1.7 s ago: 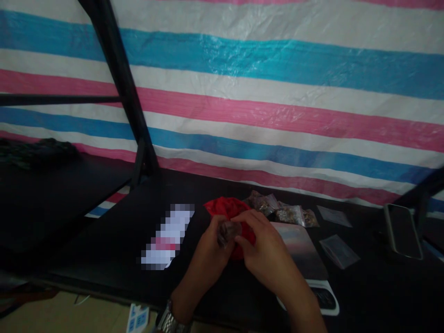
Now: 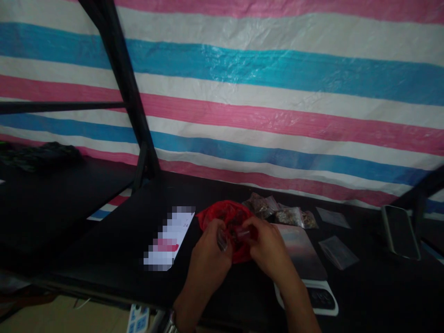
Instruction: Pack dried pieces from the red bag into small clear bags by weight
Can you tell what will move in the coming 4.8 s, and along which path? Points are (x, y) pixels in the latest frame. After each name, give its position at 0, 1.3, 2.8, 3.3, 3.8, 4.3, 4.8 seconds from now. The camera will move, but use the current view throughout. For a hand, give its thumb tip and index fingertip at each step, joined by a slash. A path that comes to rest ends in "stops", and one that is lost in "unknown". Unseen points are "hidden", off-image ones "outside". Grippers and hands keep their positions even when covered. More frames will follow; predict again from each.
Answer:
small clear bag of dried pieces: (221, 240) (217, 237) (219, 236) (208, 231) (222, 237) (223, 238) (213, 229)
small clear plastic scoop: (243, 233) (241, 235) (246, 239) (239, 233) (230, 230) (229, 233) (243, 218)
left hand: (225, 240)/(227, 231) (221, 243)/(223, 231) (229, 245)/(226, 232) (219, 239)/(214, 227) (232, 238)/(228, 226) (236, 239)/(233, 225) (225, 228)/(220, 218)
right hand: (252, 240)/(241, 231) (249, 246)/(235, 232) (254, 250)/(241, 236) (246, 243)/(235, 230) (239, 239)/(222, 226) (241, 243)/(216, 232) (245, 225)/(238, 212)

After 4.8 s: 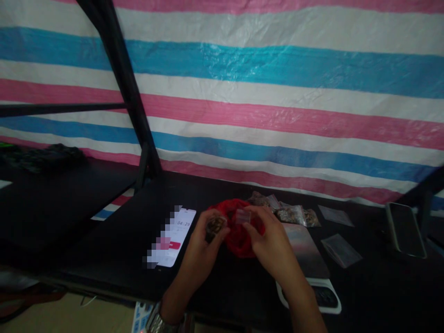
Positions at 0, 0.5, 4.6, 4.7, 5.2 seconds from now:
small clear bag of dried pieces: (214, 228) (223, 221) (248, 230) (244, 233) (244, 237)
right hand: (246, 224)/(239, 211) (233, 227)/(228, 221) (250, 208)/(246, 206) (244, 211)/(239, 209) (240, 213)/(236, 212)

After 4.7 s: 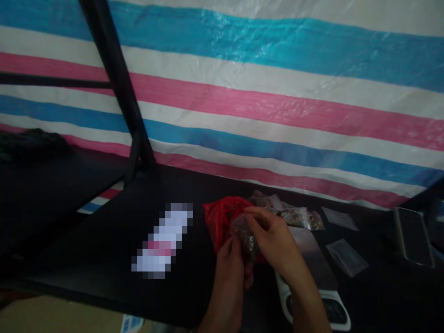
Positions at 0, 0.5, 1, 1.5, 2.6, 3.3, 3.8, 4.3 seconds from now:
small clear bag of dried pieces: (245, 237) (244, 241) (244, 231) (284, 233) (307, 252) (307, 252) (307, 252) (297, 244)
right hand: (247, 213)/(241, 210) (242, 215)/(237, 213) (247, 215)/(245, 211) (299, 222)/(288, 223) (357, 221)/(341, 212) (365, 247)/(347, 236) (353, 279)/(331, 262) (321, 234)/(317, 226)

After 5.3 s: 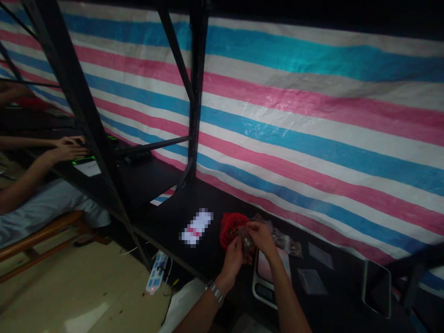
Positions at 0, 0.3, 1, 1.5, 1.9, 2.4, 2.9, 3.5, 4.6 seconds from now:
small clear bag of dried pieces: (246, 241) (245, 241) (254, 239) (279, 264) (278, 264) (278, 264) (278, 264) (277, 262) (278, 234)
left hand: (246, 231)/(248, 239) (244, 232)/(246, 236) (245, 235)/(247, 226) (254, 249)/(261, 245) (224, 267)/(227, 257) (214, 268)/(215, 268) (218, 271)/(220, 274) (258, 261)/(265, 247) (272, 225)/(273, 228)
right hand: (242, 223)/(243, 220) (242, 225)/(243, 222) (258, 232)/(261, 230) (287, 256)/(289, 254) (322, 285)/(320, 281) (323, 300)/(326, 293) (293, 258)/(290, 255) (280, 243)/(282, 238) (284, 230)/(283, 224)

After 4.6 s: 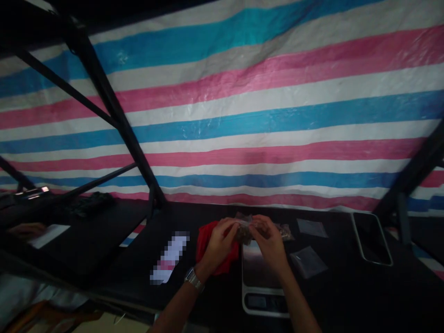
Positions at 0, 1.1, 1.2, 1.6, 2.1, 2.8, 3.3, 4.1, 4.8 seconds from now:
red plastic bag: (214, 246) (214, 246) (214, 246) (214, 246) (214, 246) (220, 255) (217, 245) (223, 247) (226, 246)
small clear bag of dried pieces: (244, 232) (226, 233) (225, 230) (229, 230) (245, 224) (250, 225) stops
left hand: (238, 224)/(243, 226) (228, 229)/(233, 232) (227, 228)/(231, 231) (233, 229)/(241, 231) (220, 223)/(229, 227) (203, 228)/(206, 229) (199, 222)/(208, 224) (196, 222)/(201, 220) (201, 223)/(207, 222)
right hand: (250, 225)/(252, 218) (230, 224)/(237, 217) (230, 223)/(237, 217) (239, 228)/(245, 222) (260, 219)/(263, 219) (235, 258)/(230, 247) (226, 230)/(224, 229) (238, 223)/(239, 222) unknown

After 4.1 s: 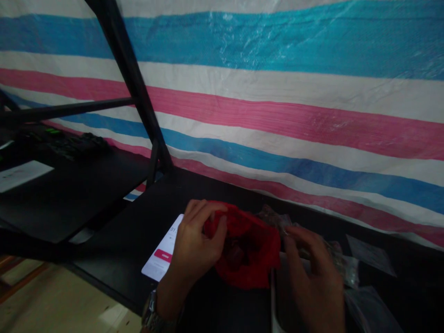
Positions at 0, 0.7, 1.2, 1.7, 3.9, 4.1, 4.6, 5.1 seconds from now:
red plastic bag: (243, 246) (248, 247) (236, 239) (236, 239) (236, 239) (239, 240) (243, 237) (240, 236)
empty small clear zip bag: (372, 311) (367, 305) (363, 301) (337, 302) hidden (207, 239) (222, 230) (219, 223)
left hand: (219, 215)/(227, 214) (235, 229)/(249, 234) (259, 247)/(279, 258) outside/(343, 260) unknown

